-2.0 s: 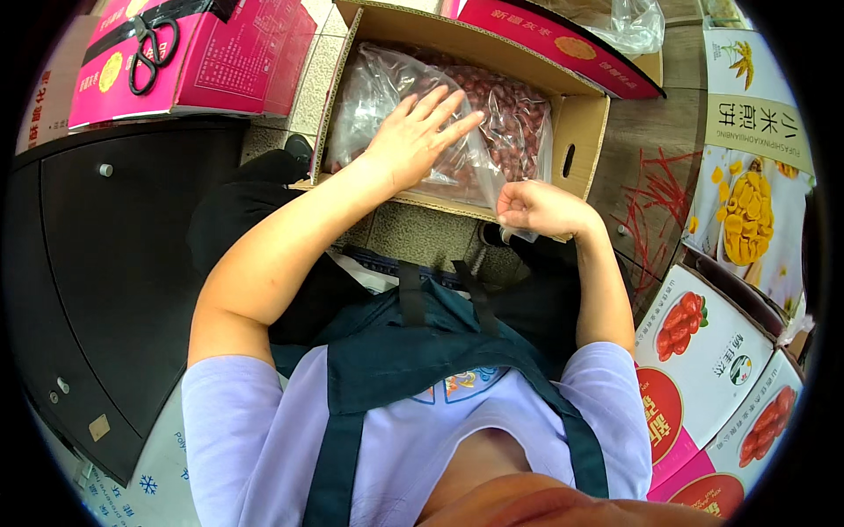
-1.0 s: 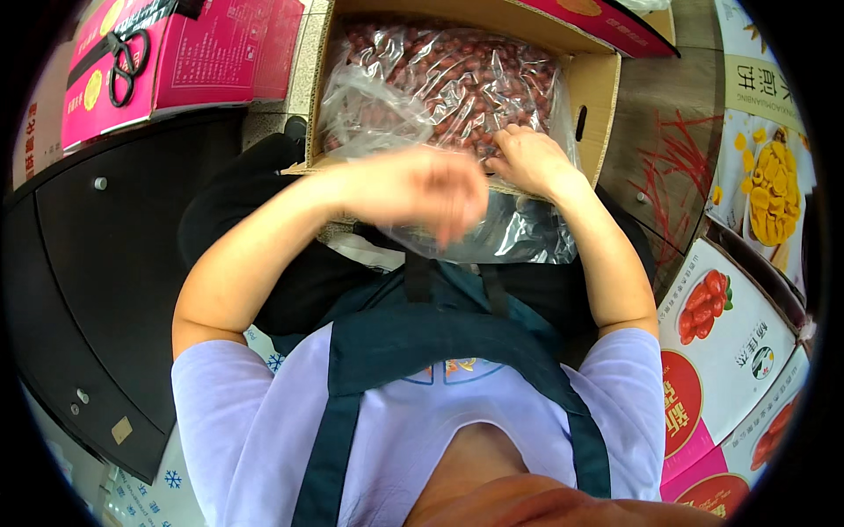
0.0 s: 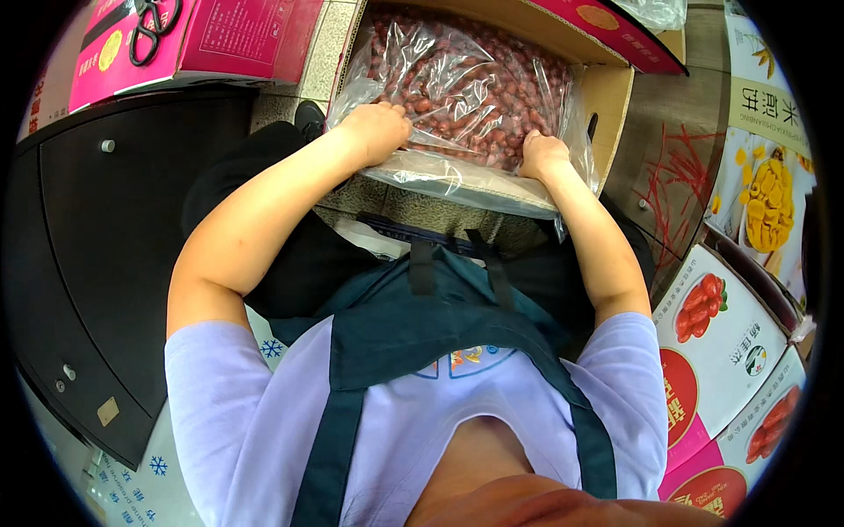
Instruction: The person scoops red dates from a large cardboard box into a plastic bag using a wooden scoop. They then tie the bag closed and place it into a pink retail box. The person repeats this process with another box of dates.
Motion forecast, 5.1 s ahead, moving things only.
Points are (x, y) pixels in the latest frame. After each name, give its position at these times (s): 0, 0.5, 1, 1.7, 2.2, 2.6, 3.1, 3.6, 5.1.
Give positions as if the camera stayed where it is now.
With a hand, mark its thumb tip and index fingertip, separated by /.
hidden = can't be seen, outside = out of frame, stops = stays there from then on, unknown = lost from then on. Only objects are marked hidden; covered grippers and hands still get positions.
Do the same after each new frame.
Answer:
clear plastic box liner: (459, 116) (500, 116) (517, 110) (502, 111) (490, 105) (489, 101) (478, 95) (474, 96) (464, 93)
left hand: (387, 138)/(393, 127) (382, 138)/(399, 87) (420, 146)/(412, 111) (397, 54)/(421, 77) outside outside outside outside (301, 78)/(287, 71)
right hand: (527, 170)/(538, 142) (665, 81)/(663, 81) (697, 93)/(696, 97) (654, 79)/(667, 97) (623, 73)/(628, 74) (615, 67)/(638, 49) (621, 54)/(623, 46) (626, 67)/(600, 76) (619, 126)/(598, 134)

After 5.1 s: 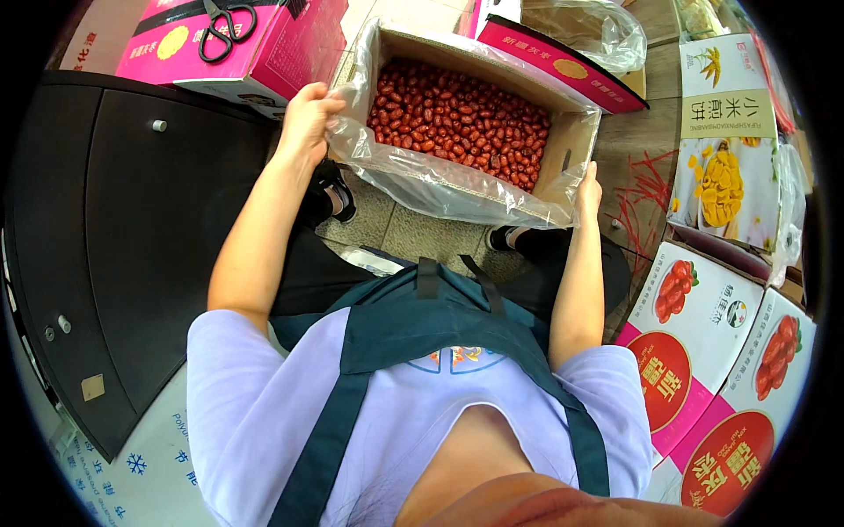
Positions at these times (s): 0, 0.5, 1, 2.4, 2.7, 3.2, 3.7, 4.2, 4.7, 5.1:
pale bundle wrapped in plastic: hidden hidden hidden (535, 27) (535, 27) (535, 27) (535, 27) (535, 27) (535, 27) (550, 16)
left hand: (339, 107)/(329, 100) (301, 147)/(310, 139) (321, 116)/(329, 123) (370, 20)/(361, 18) (364, 4)/(364, 3) (371, 24)/(364, 26) (405, 35)/(394, 19) (418, 37)/outside (471, 116)/(465, 97) (473, 103)/(462, 87)
right hand: (592, 162)/(575, 172) (592, 200)/(577, 199) (580, 191)/(563, 195) (581, 104)/(576, 108) (583, 113)/(579, 113) (602, 106)/(596, 118) (547, 85)/(558, 68) (584, 51)/(598, 44) (591, 70)/(596, 74) (690, 11)/(682, 15)

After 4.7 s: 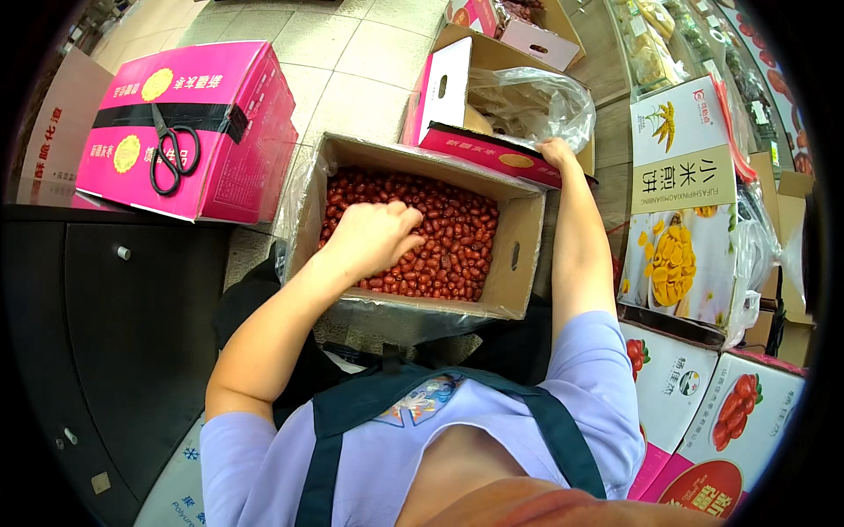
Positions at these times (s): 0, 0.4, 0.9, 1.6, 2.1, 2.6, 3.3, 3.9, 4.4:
large clear plastic bag: (534, 108) (556, 94) (646, 81) (475, 278) (513, 254) (474, 301) (497, 242) (466, 276) (444, 262)
pale bundle wrapped in plastic: (477, 121) (495, 124) (521, 121) (376, 292) (453, 246) (386, 266) (365, 130) (71, 94) (117, 183)
left hand: (416, 240)/(410, 219) (418, 223)/(407, 206) (421, 191)/(404, 161) (381, 149)/(406, 164) (370, 178)/(378, 157) (411, 241)/(432, 217) (338, 208)/(343, 225) (348, 193)/(362, 183) (324, 184)/(344, 179)
right hand: (541, 145)/(546, 146) (645, 69)/(635, 76) unknown

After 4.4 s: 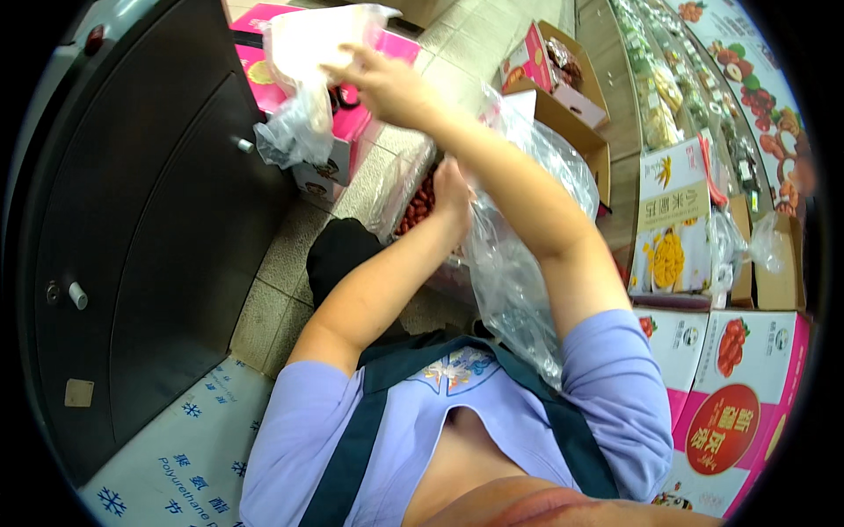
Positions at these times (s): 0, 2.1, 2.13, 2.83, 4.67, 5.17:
large clear plastic bag: (527, 231) (512, 258) (525, 257) (435, 201) (480, 171) (472, 153)
pale bundle wrapped in plastic: (310, 72) (373, 90) stops
left hand: (457, 157)/(470, 158) (499, 205)/(490, 180) (505, 190)/(502, 178) (365, 73)/(376, 65) outside unknown
right hand: (360, 95)/(331, 66) (598, 189)/(595, 189) (614, 182)/(610, 180) (549, 219)/(549, 211) unknown

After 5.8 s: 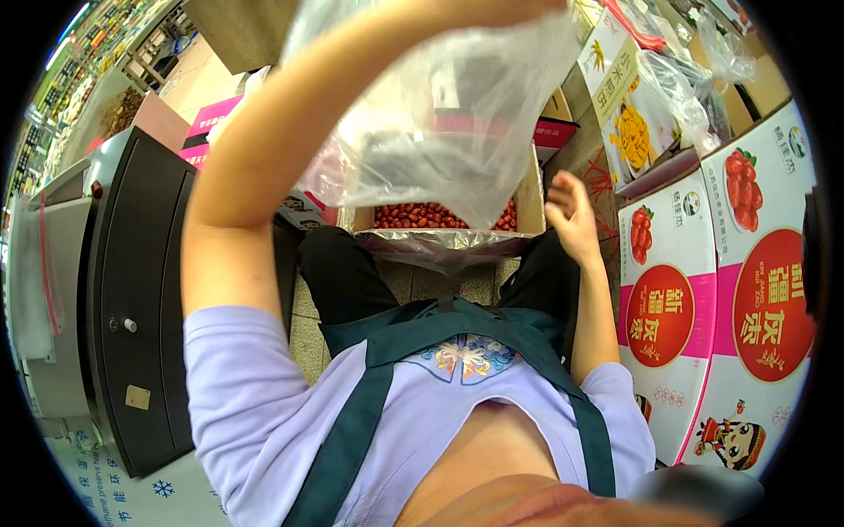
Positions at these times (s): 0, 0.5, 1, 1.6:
large clear plastic bag: (435, 112) (422, 155) (395, 168) (367, 229)
left hand: outside (438, 77)/(426, 27) (241, 48)/(253, 45) (229, 202)/(210, 155)
right hand: (540, 204)/(551, 173) (514, 188)/(530, 154) (545, 222)/(549, 214) (516, 278)/(517, 250)

